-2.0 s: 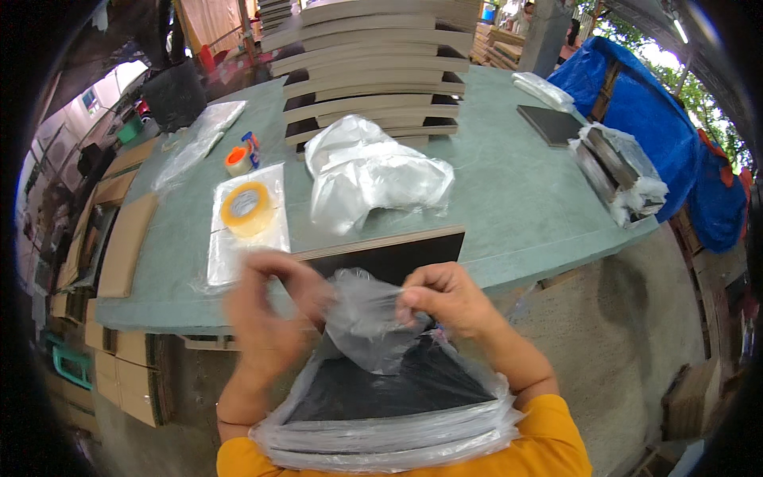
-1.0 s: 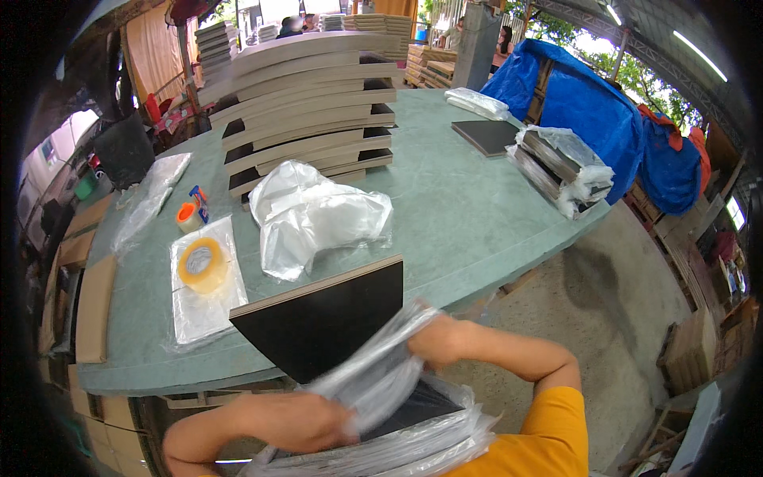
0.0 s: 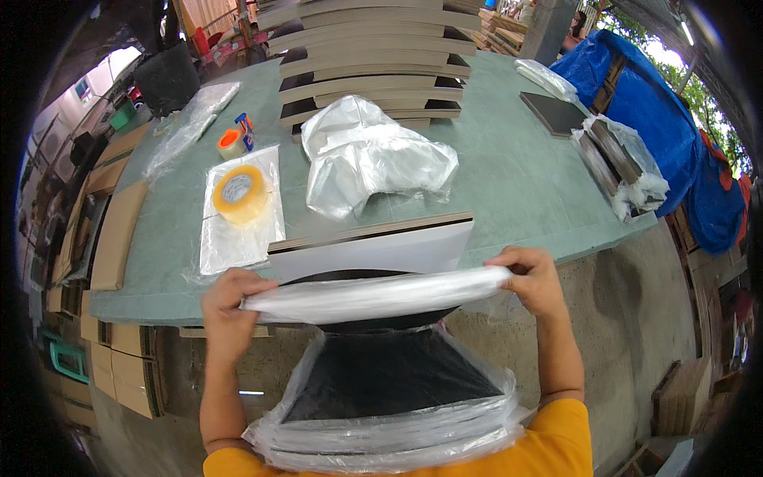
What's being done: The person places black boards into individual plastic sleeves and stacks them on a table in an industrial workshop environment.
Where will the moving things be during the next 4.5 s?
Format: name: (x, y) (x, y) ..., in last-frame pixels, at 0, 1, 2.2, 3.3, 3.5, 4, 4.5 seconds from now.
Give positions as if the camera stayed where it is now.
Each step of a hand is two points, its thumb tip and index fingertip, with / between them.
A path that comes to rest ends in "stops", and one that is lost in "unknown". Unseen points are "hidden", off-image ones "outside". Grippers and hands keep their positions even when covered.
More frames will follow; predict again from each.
clear plastic sleeve: (379, 296) (372, 378) hidden (391, 379) stops
black board with white back: (379, 310) (373, 381) hidden (392, 382) stops
clear plastic sleeve: hidden hidden (378, 149) (380, 291) (376, 276) (377, 277) (392, 296)
left hand: (263, 314)/(269, 283) (353, 365)/(358, 354) (391, 143)/(384, 136) (327, 264)/(337, 299) (316, 256)/(334, 291) (326, 273)/(311, 266) (365, 311)/(354, 314)
right hand: (498, 285)/(486, 257) (402, 362)/(385, 358) unknown

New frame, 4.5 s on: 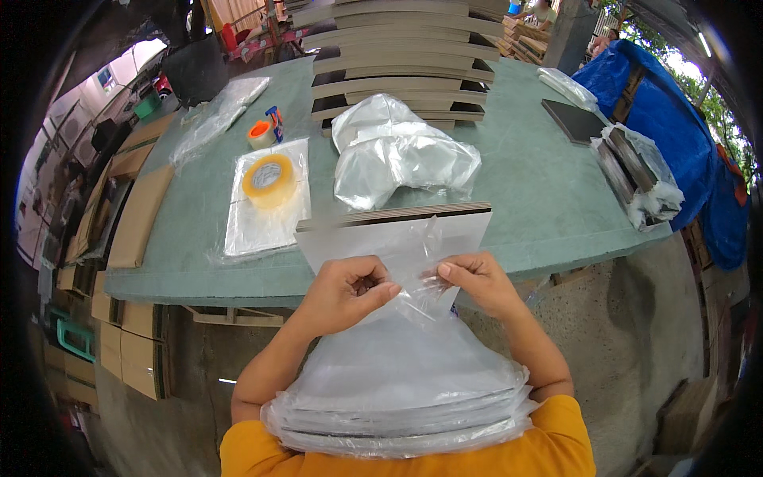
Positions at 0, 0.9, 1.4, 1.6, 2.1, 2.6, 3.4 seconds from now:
clear plastic sleeve: (415, 277) (400, 266) (435, 313) (405, 318) (413, 264) (434, 271) (396, 262)
black board with white back: (393, 250) (393, 250) (393, 250) (393, 250) (393, 250) (393, 250) (413, 284)
left hand: (388, 289)/(377, 293) (419, 287)/(420, 232) (375, 291)/(389, 298) (385, 291)/(392, 308) (365, 316)/(359, 316) (327, 333)/(330, 319) (266, 260)/(288, 229)
right hand: (449, 268)/(442, 276) (461, 273)/(445, 237) (517, 285)/(500, 303) (432, 338)/(435, 335) (491, 287)/(490, 274) (528, 252)/(533, 229) (487, 254)/(484, 224)

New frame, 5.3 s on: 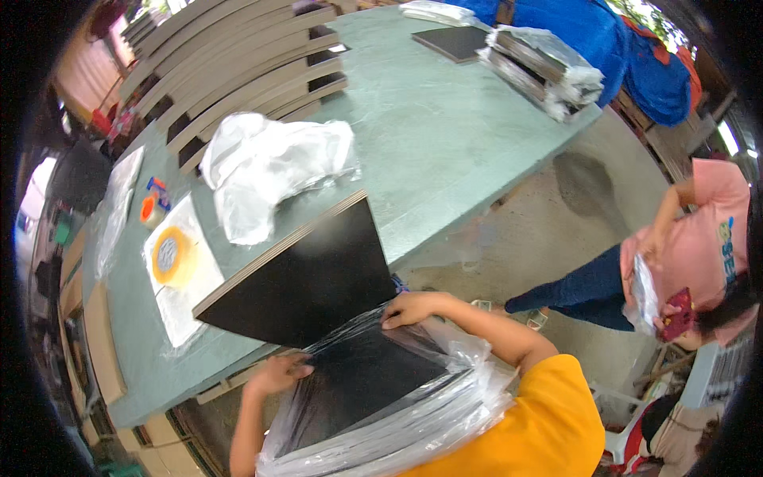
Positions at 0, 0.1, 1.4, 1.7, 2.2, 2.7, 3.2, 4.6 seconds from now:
clear plastic sleeve: (370, 376) (368, 378) (363, 375) (357, 377) (356, 374) (354, 377) (373, 388) (373, 388)
black board with white back: (367, 379) (366, 381) (361, 374) (358, 376) (354, 373) (352, 377) (372, 391) (372, 391)
clear plastic sleeve: hidden hidden hidden hidden (288, 154) (249, 133) (339, 356) (274, 316)
left hand: (313, 368)/(312, 356) (308, 371)/(305, 354) (290, 175)/(294, 142) (288, 169)/(292, 142) (292, 145)/(290, 132) (204, 118)/(213, 119) (331, 359)/(334, 355) (234, 344)/(230, 342)
right hand: (387, 331)/(384, 326) (386, 331)/(385, 325) (366, 337)/(375, 330) (364, 337)/(372, 331) (365, 345)/(366, 344) (374, 370)/(356, 365) (345, 315)/(316, 289) (338, 300)/(341, 300)

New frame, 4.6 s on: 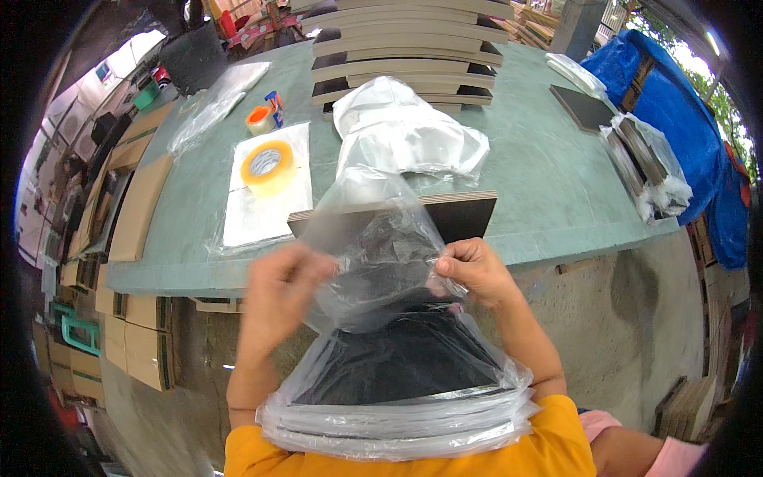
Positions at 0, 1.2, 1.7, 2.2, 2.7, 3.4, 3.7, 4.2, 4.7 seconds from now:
clear plastic sleeve: (376, 256) (375, 276) (381, 285) (406, 315) (388, 270) (409, 270) (385, 319) (399, 359) (385, 363)
black board with white back: (393, 238) (393, 238) (393, 238) (393, 238) (393, 238) (401, 283) (381, 326) (393, 363) (381, 367)
left hand: (326, 263)/(319, 259) (398, 296)/(394, 290) (340, 294)/(347, 277) (324, 395)/(338, 384) (276, 289)/(266, 292) (265, 272)/(288, 242) (296, 317)/(298, 309) (315, 374)/(335, 369) (313, 274)/(316, 262)
right hand: (438, 270)/(435, 273) (415, 262)/(412, 228) (436, 274)/(440, 315) (461, 310)/(457, 302) (490, 247)/(491, 220) (514, 268)/(507, 242) (479, 306)/(470, 303) (472, 344)/(449, 348) (422, 323)/(416, 318)

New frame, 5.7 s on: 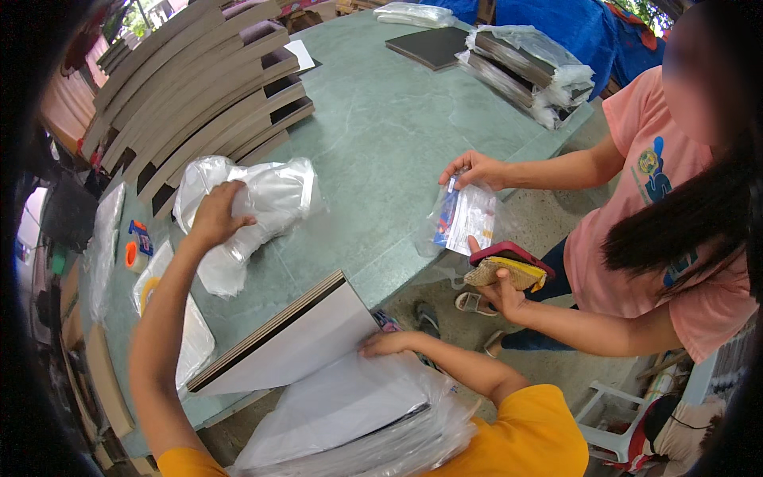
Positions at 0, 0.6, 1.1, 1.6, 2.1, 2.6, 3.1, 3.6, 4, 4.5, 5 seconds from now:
clear plastic sleeve: (340, 408) (343, 422) (342, 438) stops
black board with white back: (340, 410) (343, 425) (343, 441) stops
clear plastic sleeve: (244, 209) (190, 223) (284, 390) (259, 371) (269, 375) (262, 403) (288, 427) (284, 421) (336, 370) (246, 403) (278, 384)
black board with white back: (292, 343) (292, 343) (292, 343) (292, 343) (292, 343) (292, 343) (292, 343) (292, 343) (292, 343) (292, 343) (304, 370)
clear plastic sleeve: hidden hidden hidden hidden hidden hidden (194, 437) (217, 450) (232, 458) (248, 465) (248, 465)
left hand: (242, 206)/(235, 179) (120, 213)/(135, 204) (304, 414)/(299, 403) (215, 383)/(233, 370) (278, 403)/(279, 410) (212, 409)/(213, 402) (271, 431)/(255, 415) (244, 444)/(254, 435) (309, 444)/(304, 438) (196, 425)/(173, 410) (227, 428)/(210, 401)
right hand: (364, 359)/(363, 353) (353, 405)/(339, 392) (317, 420)/(286, 382) (315, 380)/(308, 363) (306, 350)/(304, 356) (287, 385)/(292, 382) (292, 419)/(296, 403) (377, 428)/(355, 414) (410, 343)/(405, 323) (369, 342)/(324, 327) (412, 306)/(395, 289)

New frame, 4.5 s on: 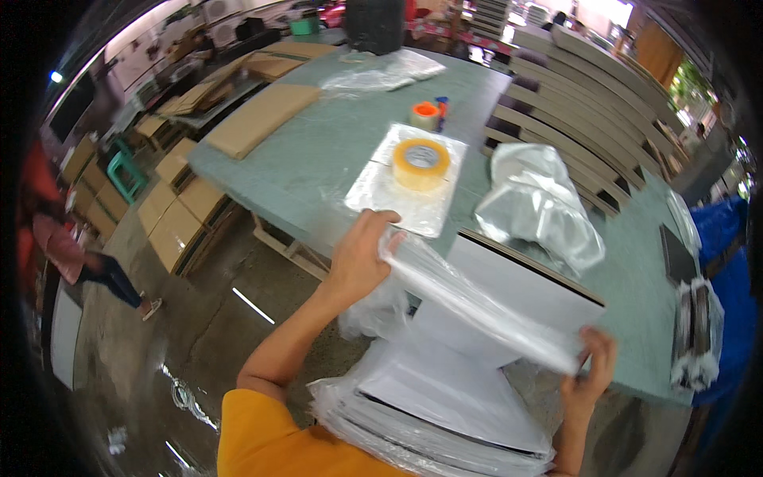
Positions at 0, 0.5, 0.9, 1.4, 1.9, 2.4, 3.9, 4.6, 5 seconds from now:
clear plastic sleeve: (483, 304) (507, 321) (462, 366) (461, 363) (467, 360) (454, 357) (451, 381) (491, 407) (491, 407)
black board with white back: (495, 304) (484, 331) (466, 364) (477, 360) (480, 357) (464, 355) (457, 380) (489, 409) (489, 409)
clear plastic sleeve: (376, 312) (376, 312) (376, 312) (376, 312) (376, 312) (376, 312) (363, 283) (512, 325) (502, 312)
left hand: (397, 252)/(406, 221) (434, 293)/(457, 266) (419, 328)/(419, 319) (429, 331)/(426, 315) (431, 332)/(426, 318) (426, 327)/(420, 321) (436, 357)/(427, 349) (495, 324)/(504, 296) (486, 298)/(478, 296)
right hand: (575, 367)/(582, 334) (592, 376)/(596, 360) (491, 374)/(488, 379) (492, 364)/(489, 367) (494, 361)/(489, 364) (498, 362)/(491, 365) (486, 375)/(478, 378) (530, 333)/(528, 312) (565, 330)/(571, 318)

